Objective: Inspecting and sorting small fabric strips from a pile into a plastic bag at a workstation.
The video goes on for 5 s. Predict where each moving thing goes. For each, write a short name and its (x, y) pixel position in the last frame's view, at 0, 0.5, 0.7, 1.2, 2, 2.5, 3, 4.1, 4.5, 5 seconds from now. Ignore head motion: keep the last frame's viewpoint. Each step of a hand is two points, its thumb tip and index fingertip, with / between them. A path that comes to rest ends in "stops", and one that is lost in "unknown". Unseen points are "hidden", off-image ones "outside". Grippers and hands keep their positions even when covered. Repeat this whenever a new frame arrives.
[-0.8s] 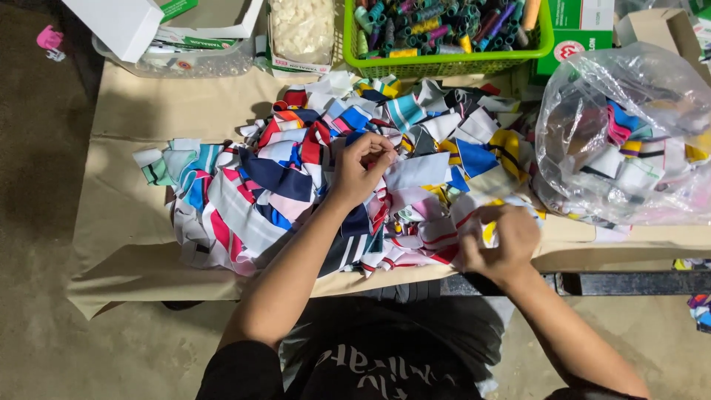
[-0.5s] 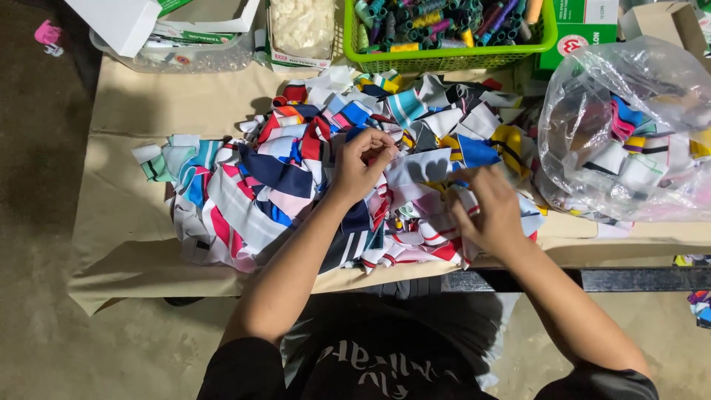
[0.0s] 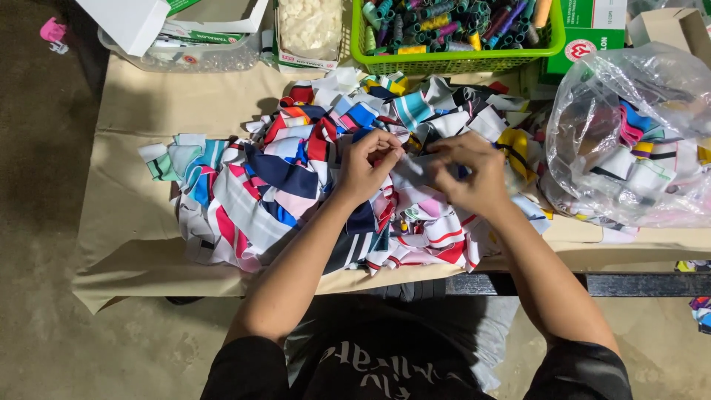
pale white fabric strip: (414, 174) (414, 188) (426, 178) (427, 189) stops
red and white fabric strip with dark edge: hidden hidden hidden hidden hidden hidden hidden (372, 157) (364, 146) (385, 142)
left hand: (401, 150)/(400, 147) (401, 151)/(402, 148) (399, 150)/(401, 148) (399, 151)/(402, 147) (401, 153)/(402, 149) (400, 152)/(403, 149) (405, 152)/(407, 147) (375, 140)/(376, 139) (361, 126)/(360, 139) (391, 153)/(406, 144)
right hand: (433, 163)/(436, 169) (425, 197)/(418, 182) (457, 154)/(451, 158) (477, 144)/(478, 117) (480, 124)/(499, 92) (458, 134)/(441, 141) (424, 157)/(424, 155) (428, 153)/(428, 143) (451, 164)/(456, 123) (396, 158)/(398, 117)

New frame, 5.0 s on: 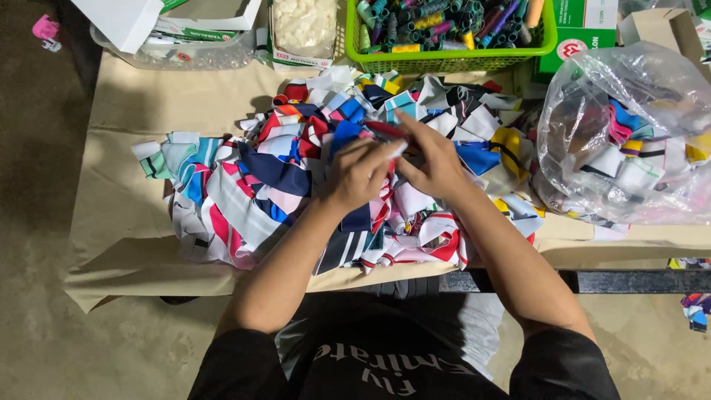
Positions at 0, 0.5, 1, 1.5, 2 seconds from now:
red and white fabric strip with dark edge: (384, 141) (417, 133) (419, 151) (371, 157) (404, 176)
left hand: (390, 152)/(405, 143) (397, 156)/(402, 149) (378, 153)/(399, 146) (357, 120)/(362, 132) (415, 171)/(405, 184)
right hand: (395, 157)/(397, 116) (454, 130)/(442, 122) (434, 127)/(430, 118) (389, 195)/(391, 198) (413, 149)/(395, 156)

